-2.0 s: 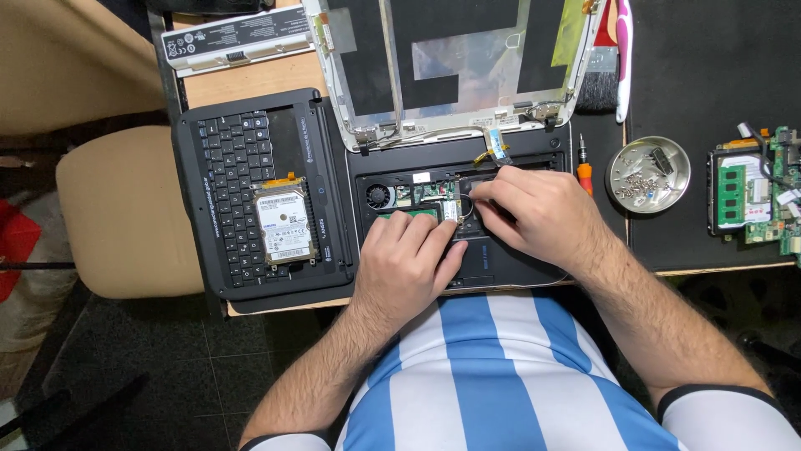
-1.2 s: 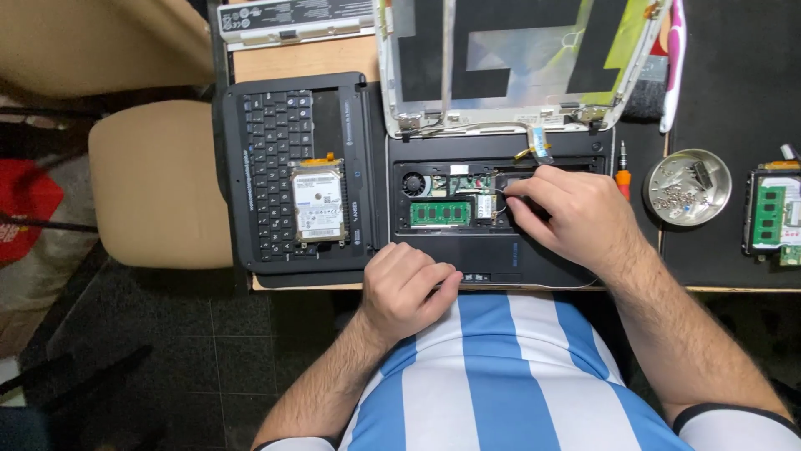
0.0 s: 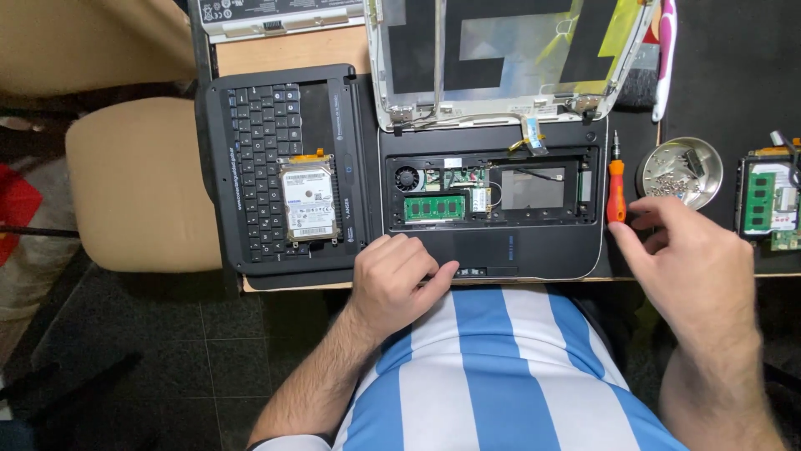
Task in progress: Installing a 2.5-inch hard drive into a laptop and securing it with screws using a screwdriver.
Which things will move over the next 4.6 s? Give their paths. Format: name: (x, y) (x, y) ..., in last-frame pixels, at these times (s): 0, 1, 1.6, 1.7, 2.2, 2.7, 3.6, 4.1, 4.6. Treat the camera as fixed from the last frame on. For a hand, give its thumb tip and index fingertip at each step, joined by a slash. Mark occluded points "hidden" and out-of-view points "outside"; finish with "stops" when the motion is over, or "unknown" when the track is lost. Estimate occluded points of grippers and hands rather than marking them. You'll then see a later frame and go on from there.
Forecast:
2.5-inch hard drive with white label: (309, 202) (309, 202) (309, 202) (309, 202) (309, 202) (309, 202) (314, 198) (301, 198) (506, 265)
orange-handled screwdriver: (616, 183) (606, 233) (584, 224) (590, 223) (656, 227) (624, 226) (621, 207) stops
left hand: (454, 256)/(426, 280) (462, 177)/(447, 190) (448, 176)/(451, 178) (448, 176)/(452, 178) (464, 263)/(458, 265) (459, 262)/(453, 265) (351, 224)/(282, 196) (321, 227)/(264, 193) (505, 302)/(488, 262)
right hand: (616, 228)/(631, 212) (658, 224)/(630, 213) (621, 211)/(599, 202) (613, 213)/(608, 197) (639, 216)/(660, 230) (628, 245)/(626, 228) (537, 264)/(536, 260) (511, 265)/(502, 263) (512, 282)/(511, 238)

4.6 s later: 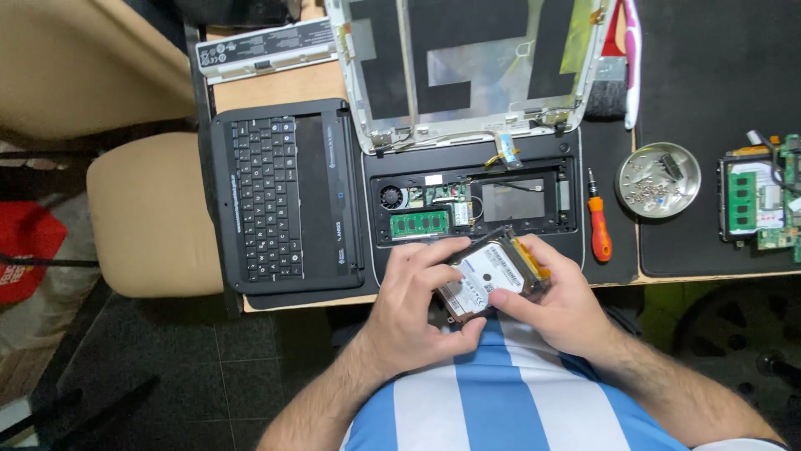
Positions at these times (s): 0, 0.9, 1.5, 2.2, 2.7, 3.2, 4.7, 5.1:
2.5-inch hard drive with white label: (486, 277) (516, 270) (529, 289) (539, 259) (537, 213) (534, 208) (531, 202) (527, 202)
left hand: (481, 313)/(460, 276) (433, 274)/(461, 261) (512, 301)/(504, 300) (520, 280)/(514, 272) (462, 237)/(444, 238) (457, 238)/(440, 240) (446, 227)/(431, 212) (452, 237)/(433, 211)
right hand: (494, 293)/(492, 250) (521, 291)/(531, 235) (540, 280)/(564, 249) (525, 290)/(555, 232) (555, 234)/(540, 190) (563, 241)/(533, 193) (560, 232)/(533, 191) (557, 230)/(531, 191)

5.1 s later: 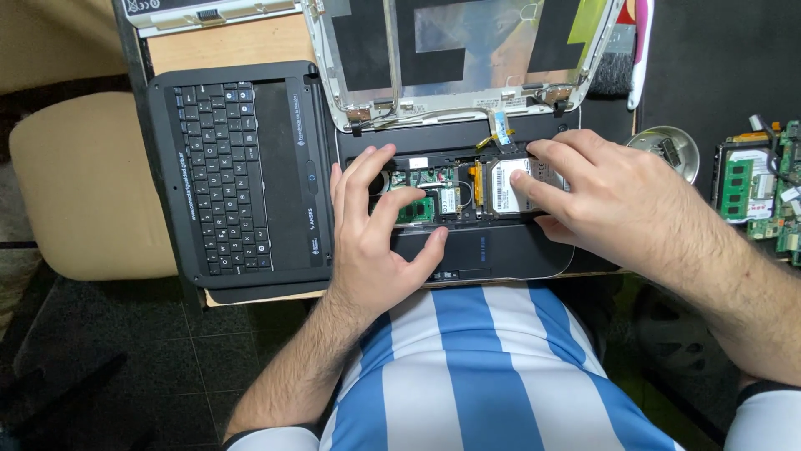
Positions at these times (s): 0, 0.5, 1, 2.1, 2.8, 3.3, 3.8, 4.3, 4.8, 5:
left hand: (439, 227)/(420, 199) (437, 228)/(421, 204) (438, 232)/(421, 205) (440, 233)/(423, 206) (466, 191)/(461, 182) (456, 186)/(460, 179) (411, 205)/(397, 174) (409, 209)/(396, 169) (411, 214)/(394, 166) (414, 219)/(395, 166)
right hand: (550, 217)/(526, 175) (544, 211)/(524, 176) (539, 210)/(518, 177) (562, 202)/(514, 178) (542, 210)/(515, 178) (553, 208)/(514, 180) (541, 211)/(516, 180) (539, 207)/(518, 178) (532, 206)/(517, 182) (532, 204)/(515, 184)

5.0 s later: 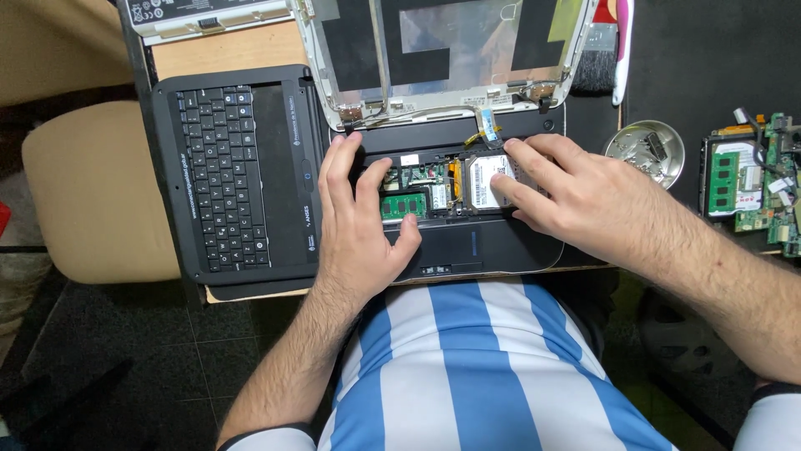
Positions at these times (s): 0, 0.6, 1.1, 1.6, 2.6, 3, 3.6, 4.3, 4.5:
right hand: (522, 198)/(505, 178) (517, 202)/(503, 178) (518, 202)/(501, 180) (538, 216)/(507, 147) (543, 211)/(507, 146) (543, 212)/(504, 147) (530, 207)/(503, 149) stops

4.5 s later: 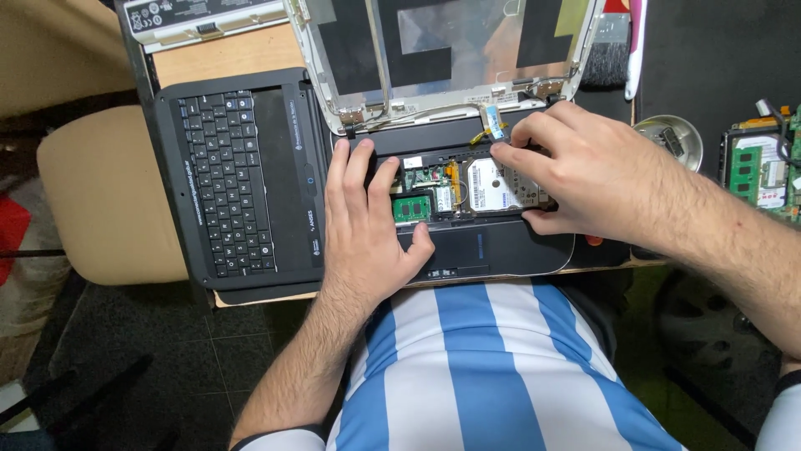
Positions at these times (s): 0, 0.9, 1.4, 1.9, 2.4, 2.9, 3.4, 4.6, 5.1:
orange-handled screwdriver: hidden hidden hidden (631, 187) (631, 187) (631, 187) (631, 187) outside outside
left hand: (418, 225)/(395, 162) (417, 223)/(393, 160) (424, 217)/(395, 162) (478, 230)/(474, 213) (482, 222)/(473, 216) (481, 232)/(472, 216) (522, 241)/(527, 192) (521, 217)/(534, 179) (536, 212)/(526, 189)
right hand: (535, 212)/(502, 149) (536, 207)/(507, 161) (538, 210)/(508, 161) (533, 257)/(504, 203) (500, 272)/(503, 202) (522, 268)/(519, 208) (589, 234)/(602, 224) (732, 182)/(776, 173) (691, 137)/(757, 131)

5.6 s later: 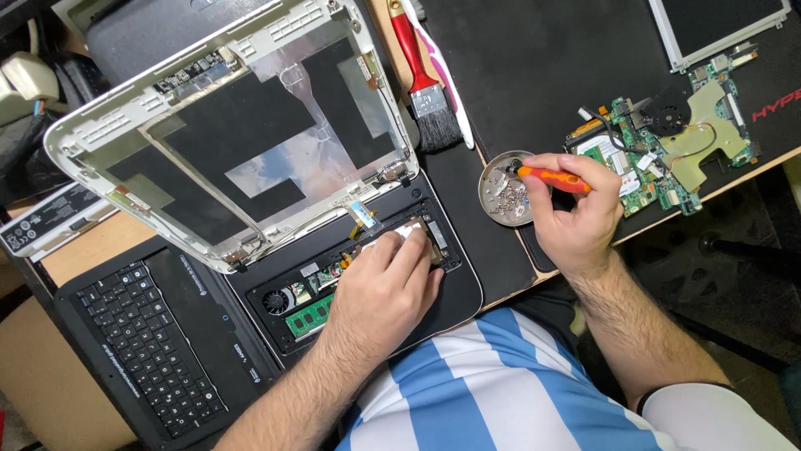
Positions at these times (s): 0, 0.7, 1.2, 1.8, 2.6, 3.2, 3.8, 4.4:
orange-handled screwdriver: (548, 177) (462, 233) (454, 240) (447, 251) (447, 252) (448, 229) (430, 228) (430, 229)
small silver screw: hidden (434, 247) (430, 255) (426, 258) (425, 259) (430, 229) (420, 221) (419, 221)
left hand: (435, 270)/(423, 250) (429, 256)/(418, 237) (429, 257)/(417, 256) (431, 261)/(416, 260) (428, 259)/(416, 261) (437, 260)/(414, 246) (433, 265)/(418, 231) (433, 267)/(420, 232)
right hand: (522, 167)/(560, 154) (489, 216)/(523, 189) (483, 226)/(518, 200) (472, 245)/(513, 216) (471, 248)/(513, 219) (481, 221)/(521, 194) (448, 215)/(478, 185) (441, 214)/(460, 190)

